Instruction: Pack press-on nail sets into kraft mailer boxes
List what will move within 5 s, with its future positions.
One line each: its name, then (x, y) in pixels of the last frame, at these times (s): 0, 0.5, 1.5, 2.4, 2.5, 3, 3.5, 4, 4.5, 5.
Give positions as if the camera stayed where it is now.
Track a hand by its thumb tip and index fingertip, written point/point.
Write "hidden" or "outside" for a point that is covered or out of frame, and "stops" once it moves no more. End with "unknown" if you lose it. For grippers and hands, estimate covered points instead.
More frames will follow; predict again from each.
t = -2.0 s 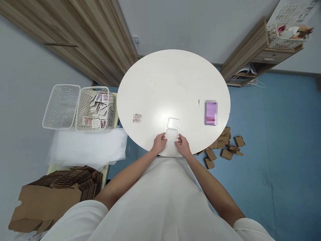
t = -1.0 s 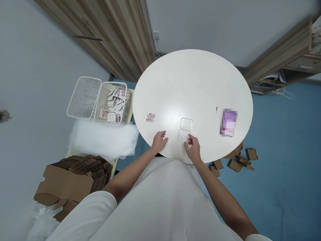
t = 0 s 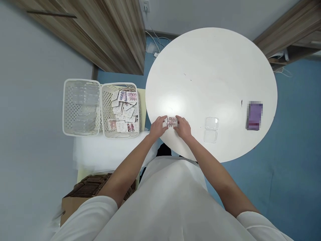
clear plastic hinged case: (211, 130) (211, 130) (211, 130) (210, 123) (211, 123) (210, 123) (212, 133) (214, 147) (208, 154) (216, 153)
card of press-on nails: (171, 122) (177, 125) (212, 135) (212, 130) (213, 130) (211, 130) (214, 140) (215, 152) (210, 156) (218, 155)
left hand: (167, 128)/(167, 117) (172, 132)/(173, 120) (206, 142)/(207, 131) (205, 137)/(206, 125) (205, 137)/(206, 125) (204, 133)/(200, 125) (209, 138)/(207, 134) (208, 148)/(207, 143) (202, 151)/(202, 146) (210, 151)/(210, 146)
right hand: (175, 127)/(175, 117) (180, 132)/(181, 119) (214, 142)/(215, 130) (214, 137)/(215, 125) (214, 137)/(215, 125) (217, 130)/(216, 121) (220, 139)/(216, 129) (224, 151)/(222, 142) (221, 158)/(219, 149) (224, 159)/(224, 151)

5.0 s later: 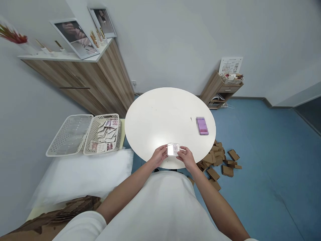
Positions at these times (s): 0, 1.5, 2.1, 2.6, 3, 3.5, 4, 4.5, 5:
clear plastic hinged case: (174, 149) (182, 143) (177, 142) (151, 139) (135, 135) (133, 131) stops
card of press-on nails: (174, 149) (183, 143) (177, 142) (151, 139) (134, 135) (132, 132) stops
left hand: (168, 148)/(169, 146) (179, 148)/(175, 141) (176, 149)/(171, 137) (151, 145)/(146, 140) (134, 140)/(131, 136) (132, 137)/(129, 132) (132, 137)/(129, 132) (133, 144)/(129, 140) (136, 168)/(132, 164)
right hand: (178, 152)/(180, 148) (187, 146)/(188, 141) (182, 149)/(179, 140) (155, 145)/(152, 138) (138, 141)/(137, 134) (136, 138)/(135, 131) (137, 138)/(135, 131) (145, 143)/(144, 136) (148, 156)/(145, 154)

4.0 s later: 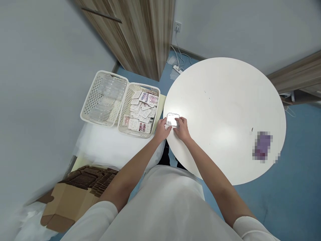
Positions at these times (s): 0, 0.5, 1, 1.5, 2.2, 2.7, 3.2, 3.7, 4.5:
white foam wrapping sheet: (113, 146) (113, 146) (113, 146) (113, 146) (116, 147) (116, 147) (116, 147) (116, 148) (111, 157)
left hand: (171, 127)/(167, 117) (171, 138)/(166, 129) (173, 172)/(167, 162) (147, 177)/(141, 169) (131, 153)/(129, 149) (128, 153)/(132, 150) (123, 155)/(128, 154) (126, 156)/(126, 153) (131, 160)/(126, 156)
right hand: (175, 129)/(175, 119) (185, 143)/(186, 132) (187, 164)/(183, 158) (160, 168)/(157, 160) (135, 155)/(136, 140) (137, 162)/(127, 155) (131, 154)/(129, 143) (135, 147)/(126, 145) (133, 161)/(126, 157)

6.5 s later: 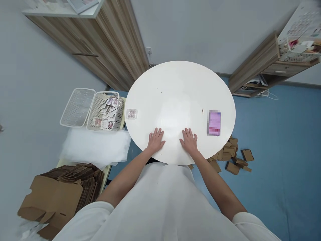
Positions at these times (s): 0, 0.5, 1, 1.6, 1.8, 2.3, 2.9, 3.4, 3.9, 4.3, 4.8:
clear plastic hinged case: (132, 114) (132, 114) (132, 114) (131, 115) (139, 117) (173, 131) (174, 133) (169, 140) stops
card of press-on nails: (132, 114) (132, 114) (132, 114) (138, 116) (140, 117) (173, 131) (174, 134) (170, 139) (170, 139) (170, 139) hidden
white foam wrapping sheet: (173, 120) (174, 122) (174, 122) (174, 122) (174, 122) (174, 122) (174, 122) (174, 122) (173, 132) (174, 126) (175, 122)
left hand: (164, 141)/(164, 133) (164, 140)/(163, 130) (128, 122)/(124, 116) (130, 121)/(130, 115) (135, 123)/(137, 117) (166, 137)/(167, 130) (166, 141)/(168, 133) (164, 155)/(166, 144) (153, 151)/(160, 149) (158, 142)/(159, 143) (159, 139)/(160, 132)
right hand: (182, 139)/(183, 132) (180, 136)/(182, 129) (144, 125)/(146, 119) (136, 123)/(138, 115) (144, 126)/(146, 117) (178, 142)/(176, 133) (178, 146)/(177, 138) (174, 147)/(174, 149) (173, 168)/(178, 151) (182, 149)/(181, 152) (182, 145)/(184, 141)

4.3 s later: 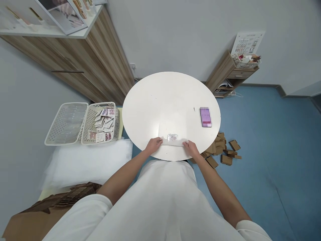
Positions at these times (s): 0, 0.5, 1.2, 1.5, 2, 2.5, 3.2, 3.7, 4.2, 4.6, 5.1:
white foam wrapping sheet: (173, 125) (173, 122) (173, 124) (172, 129) (171, 126) (171, 123) (172, 129) (170, 132) stops
left hand: (161, 142)/(162, 144) (162, 139)/(161, 133) (169, 146)/(171, 139) (169, 147)/(171, 143) (167, 138)/(167, 138) (161, 138)/(158, 138) (169, 145)/(171, 137) (169, 145)/(169, 143) (160, 138)/(157, 140) (160, 138)/(157, 135) (167, 147)/(169, 139)
right hand: (185, 143)/(184, 147) (184, 141)/(184, 137) (175, 146)/(175, 139) (176, 147)/(176, 144) (176, 136)/(176, 138) (182, 134)/(182, 133) (175, 145)/(174, 139) (174, 146)/(175, 144) (181, 137)/(181, 136) (182, 138)/(183, 132) (174, 148)/(173, 141)

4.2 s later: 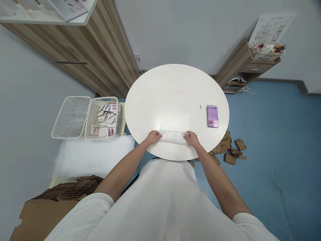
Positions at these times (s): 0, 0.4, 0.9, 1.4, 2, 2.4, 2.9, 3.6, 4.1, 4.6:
white foam wrapping sheet: (174, 132) (173, 131) (174, 133) (174, 133) (172, 130) (173, 130) (173, 131) (170, 129) (168, 128) (165, 130)
left hand: (162, 136)/(159, 139) (162, 137)/(159, 133) (169, 146)/(171, 138) (170, 142)/(170, 137) (161, 131)/(158, 134) (171, 140)/(173, 133) (171, 143)/(175, 134) (173, 144)/(175, 133) (169, 143)/(168, 132) (160, 135)/(158, 132)
right hand: (185, 136)/(184, 136) (185, 138)/(186, 131) (176, 147)/(175, 141) (177, 143)/(177, 140) (184, 130)/(183, 129) (184, 135)/(191, 129) (183, 134)/(190, 129) (177, 133)/(175, 130) (176, 136)/(174, 128) (172, 138)/(171, 129)

